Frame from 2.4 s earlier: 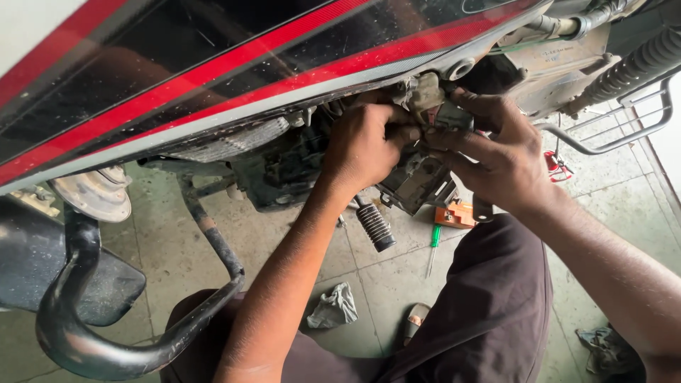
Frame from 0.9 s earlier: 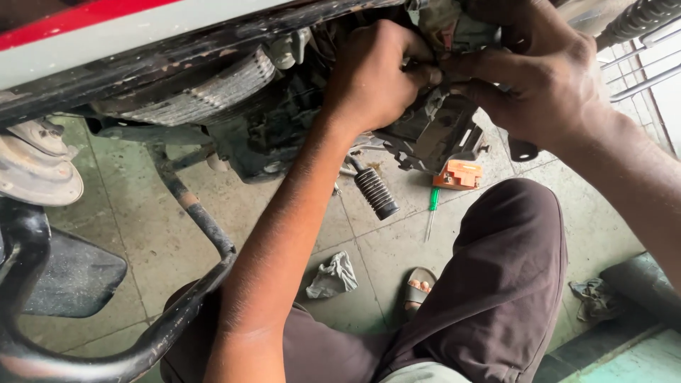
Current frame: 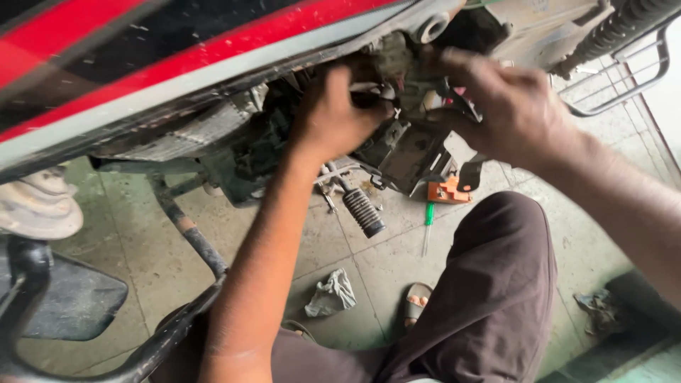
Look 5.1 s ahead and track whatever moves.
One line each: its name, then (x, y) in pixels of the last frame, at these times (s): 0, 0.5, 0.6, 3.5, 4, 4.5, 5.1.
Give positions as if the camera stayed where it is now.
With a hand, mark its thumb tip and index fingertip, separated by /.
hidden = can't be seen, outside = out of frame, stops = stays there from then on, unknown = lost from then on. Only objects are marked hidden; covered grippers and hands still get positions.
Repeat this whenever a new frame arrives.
black plastic battery tray: (410, 154) (411, 158) (416, 160) hidden hidden (380, 154) (386, 113)
metal bracket with battery cables: (470, 172) (468, 176) (471, 175) hidden hidden (379, 196) (398, 151)
left hand: (384, 108)/(368, 79) (424, 119)/(390, 95) (427, 124)/(401, 95) unknown
right hand: (432, 116)/(431, 66) (430, 114)/(405, 79) (433, 115)/(406, 79) (408, 160)/(403, 147) (384, 205)/(375, 172) (409, 144)/(389, 152) (401, 130)/(380, 131)

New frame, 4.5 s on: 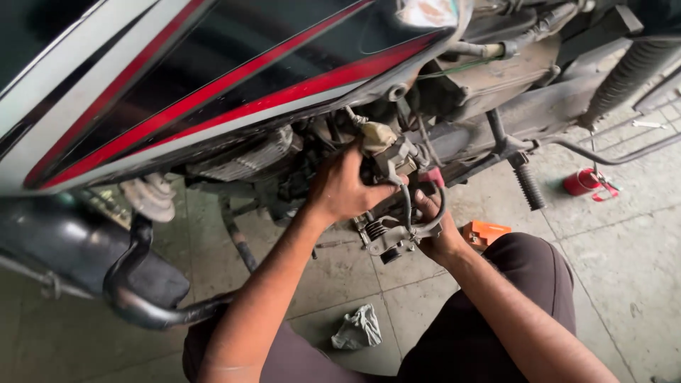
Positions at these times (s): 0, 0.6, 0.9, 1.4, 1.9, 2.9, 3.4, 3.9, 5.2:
black plastic battery tray: (385, 202) (387, 172) (399, 176) (400, 172) (380, 152) (376, 149) (376, 154) (375, 146) (382, 147)
metal bracket with battery cables: (392, 238) (408, 203) (433, 203) (437, 199) (397, 186) (406, 196) (406, 202) (393, 191) (394, 182)
left hand: (400, 185)/(386, 151) (369, 167)/(341, 123) (366, 181)/(355, 153) (349, 176)/(342, 147) (336, 170)/(336, 163) (352, 151)/(335, 158) (353, 154)/(334, 149) (355, 139)/(338, 152) (358, 127)/(347, 138)
right hand: (415, 196)/(402, 202) (408, 184)/(392, 184) (426, 181)/(413, 172) (428, 179)/(422, 171) (413, 167)/(402, 168) (390, 165)/(390, 166) (415, 167)/(399, 175) (406, 164)/(401, 159) (448, 145)/(436, 140)

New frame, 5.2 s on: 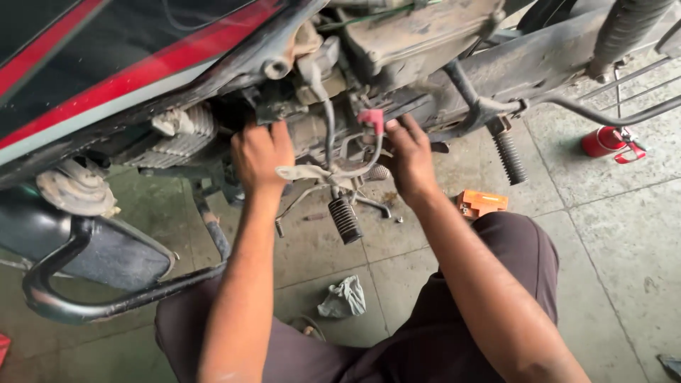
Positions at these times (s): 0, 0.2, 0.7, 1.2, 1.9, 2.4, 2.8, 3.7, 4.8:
black plastic battery tray: (314, 130) (315, 129) (313, 129) (312, 128) (336, 141) (328, 139) (314, 157) (330, 142) (327, 132)
left hand: (279, 111)/(275, 123) (276, 113)/(272, 121) (272, 113)/(267, 122) (274, 114)/(271, 132) (292, 124)/(288, 126) (291, 129)/(282, 130) (259, 132)/(256, 133) (280, 123)/(276, 124) (300, 154)/(266, 119)
right hand: (392, 122)/(383, 115) (385, 122)/(384, 100) (383, 111)/(381, 108) (380, 90)/(377, 105) (406, 128)/(400, 117) (378, 121)/(383, 102) (391, 116)/(380, 111) (386, 144)/(378, 108) (389, 119)/(396, 110)

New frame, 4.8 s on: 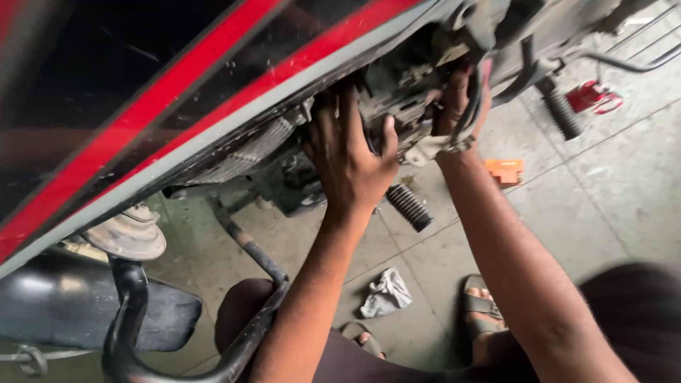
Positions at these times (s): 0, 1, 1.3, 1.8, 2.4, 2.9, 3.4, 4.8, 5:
black plastic battery tray: (402, 94) (426, 69) (404, 61) (409, 79) (392, 70) (357, 83) (353, 68) (387, 76) (378, 77)
left hand: (390, 120)/(347, 84) (382, 46)/(363, 42) (390, 41)/(368, 37) (380, 50)/(360, 44) (381, 72)/(359, 68) (339, 62)/(334, 25) (332, 39)/outside (349, 83)/(363, 39) (337, 92)/(362, 54)

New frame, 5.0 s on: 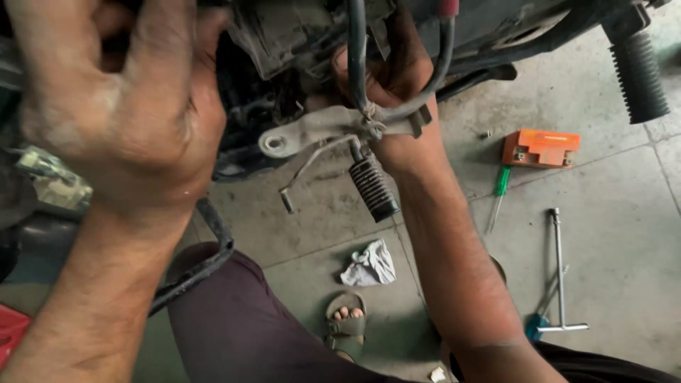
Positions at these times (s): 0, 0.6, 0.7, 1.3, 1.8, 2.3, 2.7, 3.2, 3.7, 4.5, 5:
black plastic battery tray: (298, 32) (294, 22) (293, 19) (278, 13) (278, 12) (275, 2) (286, 18) (284, 24) (271, 8) (271, 14) (267, 3)
left hand: (194, 58)/outside (230, 30)/outside (226, 23)/(203, 4) (224, 3)/outside (235, 5)/outside (219, 2)/outside (242, 19)/(216, 16) (244, 18)/(214, 16) (217, 10)/(190, 2) (214, 44)/outside (219, 55)/outside
right hand: (341, 66)/outside (343, 46)/(358, 30) (343, 46)/(354, 41) (336, 43)/(352, 31) (341, 39)/(357, 14) (335, 35)/(354, 7) (338, 50)/(353, 26) (338, 48)/(356, 15) (327, 40)/(344, 15) (334, 31)/(349, 12) (336, 31)/(351, 18)

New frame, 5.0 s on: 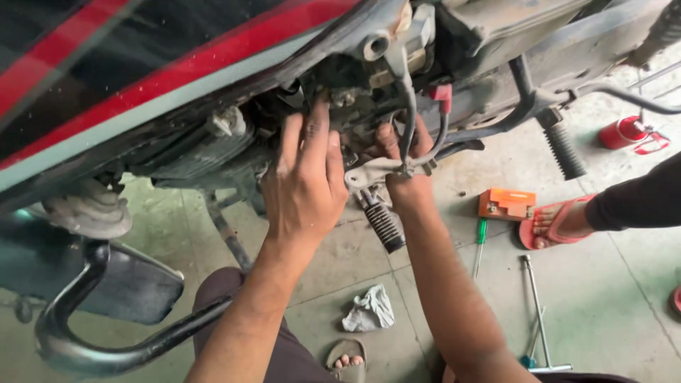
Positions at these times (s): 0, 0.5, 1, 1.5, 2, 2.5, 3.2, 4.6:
black plastic battery tray: (362, 112) (346, 118) (356, 132) (366, 147) (366, 147) (366, 147) (366, 147) hidden
T-handle socket wrench: (538, 317) (538, 317) (538, 317) (530, 311) (564, 315) (539, 288) (518, 283) (469, 206)
small metal bolt: hidden hidden (432, 234) (432, 234) (444, 226) (464, 214) (427, 209) hidden
left hand: (333, 137)/(323, 99) (333, 142)/(318, 98) (319, 186)/(312, 170) (416, 260)/(412, 249) (447, 263)/(442, 261) (449, 217)/(459, 219) (421, 213)/(430, 205) (406, 150)/(375, 110)
right hand: (383, 125)/(386, 119) (380, 130)/(380, 116) (530, 266)/(538, 258) (529, 354)/(540, 356) outside/(574, 375) (577, 366)/(570, 371) (579, 361)/(564, 358) (471, 256)/(463, 225)

